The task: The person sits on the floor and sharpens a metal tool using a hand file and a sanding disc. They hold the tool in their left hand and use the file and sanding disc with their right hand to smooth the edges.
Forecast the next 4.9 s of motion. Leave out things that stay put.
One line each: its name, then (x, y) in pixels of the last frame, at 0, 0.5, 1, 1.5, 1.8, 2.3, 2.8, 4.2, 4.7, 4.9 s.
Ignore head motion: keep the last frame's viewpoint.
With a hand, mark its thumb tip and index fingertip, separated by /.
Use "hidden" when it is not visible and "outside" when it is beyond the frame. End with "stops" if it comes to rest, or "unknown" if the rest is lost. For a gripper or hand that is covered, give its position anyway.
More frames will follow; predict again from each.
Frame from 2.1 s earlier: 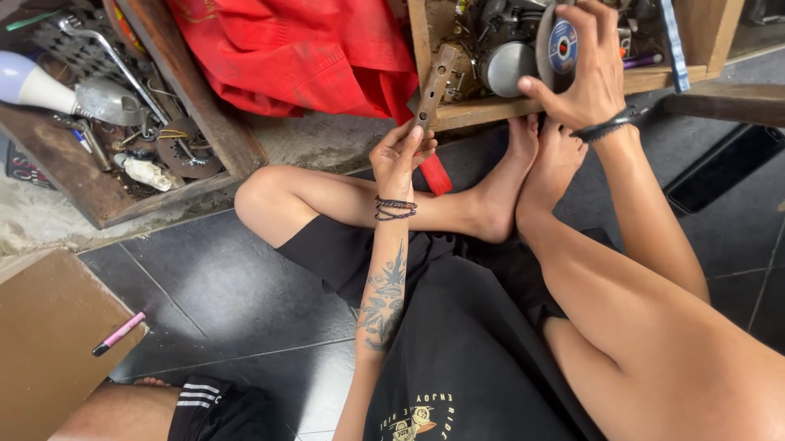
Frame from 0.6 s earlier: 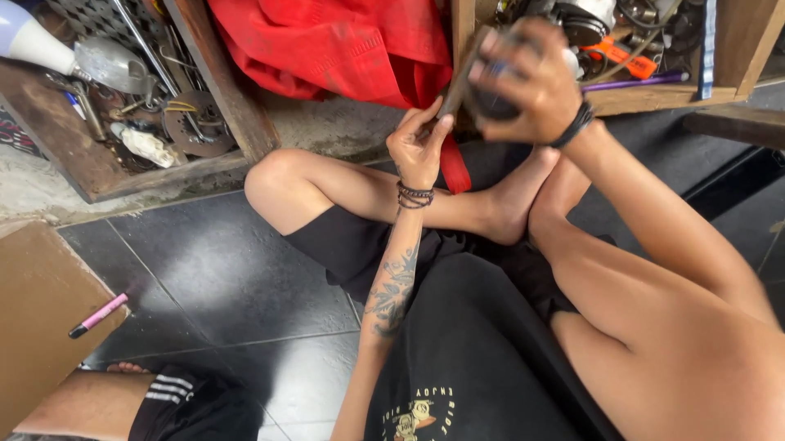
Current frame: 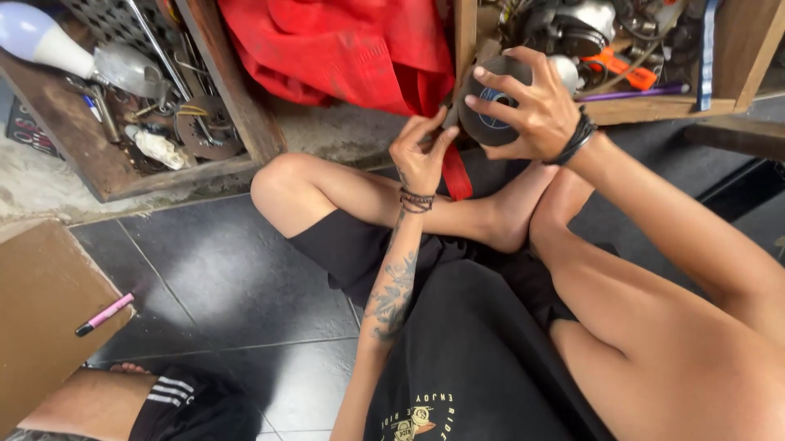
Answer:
rusty metal tool with holes: (464, 86) (458, 80) (460, 89) (456, 85) (457, 83) (453, 83) (453, 72) (463, 86) (465, 84) (468, 73)
dark sanding disc with blue label: (495, 104) (498, 63) (505, 73) (492, 91) (487, 104) (495, 57) (490, 79) (498, 107) (505, 108) (494, 108)
left hand: (455, 121)/(442, 102) (455, 119)/(438, 102) (455, 136)/(440, 120) (453, 130)/(438, 115) (452, 119)/(436, 104) (450, 124)/(435, 110) (451, 113)/(437, 101) (448, 124)/(433, 109) (451, 121)/(441, 103) (453, 118)/(442, 100)
right hand: (488, 127)/(471, 81) (483, 116)/(468, 76) (486, 128)/(476, 79) (471, 121)/(475, 75) (476, 117)/(468, 78) (476, 101)/(472, 55) (479, 113)/(464, 71) (485, 136)/(476, 93) (482, 138)/(479, 94) (478, 135)/(474, 96)

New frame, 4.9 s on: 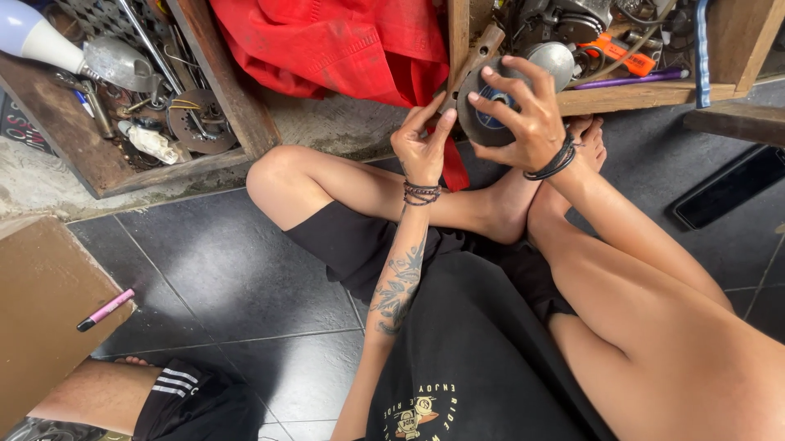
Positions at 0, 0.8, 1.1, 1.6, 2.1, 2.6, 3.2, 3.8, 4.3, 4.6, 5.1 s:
rusty metal tool with holes: (469, 70) (459, 83) (459, 85) (454, 85) (455, 84) (448, 87) (465, 63) (444, 86) (458, 78) stops
dark sanding disc with blue label: (494, 104) (504, 76) (504, 78) (501, 71) (503, 79) (491, 85) (481, 104) (492, 72) (566, 19) (557, 52) (511, 72)
left hand: (453, 115)/(443, 97) (447, 117)/(439, 102) (438, 118)/(434, 103) (430, 120)/(430, 108) (428, 120)/(430, 112) (425, 115)/(431, 110) (425, 100)/(430, 92) (424, 104)/(428, 98) (426, 112)/(423, 100) (431, 117)/(425, 104) (451, 117)/(439, 102)
right hand: (479, 131)/(474, 92) (485, 128)/(476, 85) (488, 115)/(483, 81) (484, 121)/(478, 82) (484, 129)/(477, 90) (479, 127)/(472, 89) (475, 140)/(463, 93) (476, 130)/(461, 84) (527, 66)/(547, 5) (527, 90)/(564, 19) (490, 105)/(492, 65)

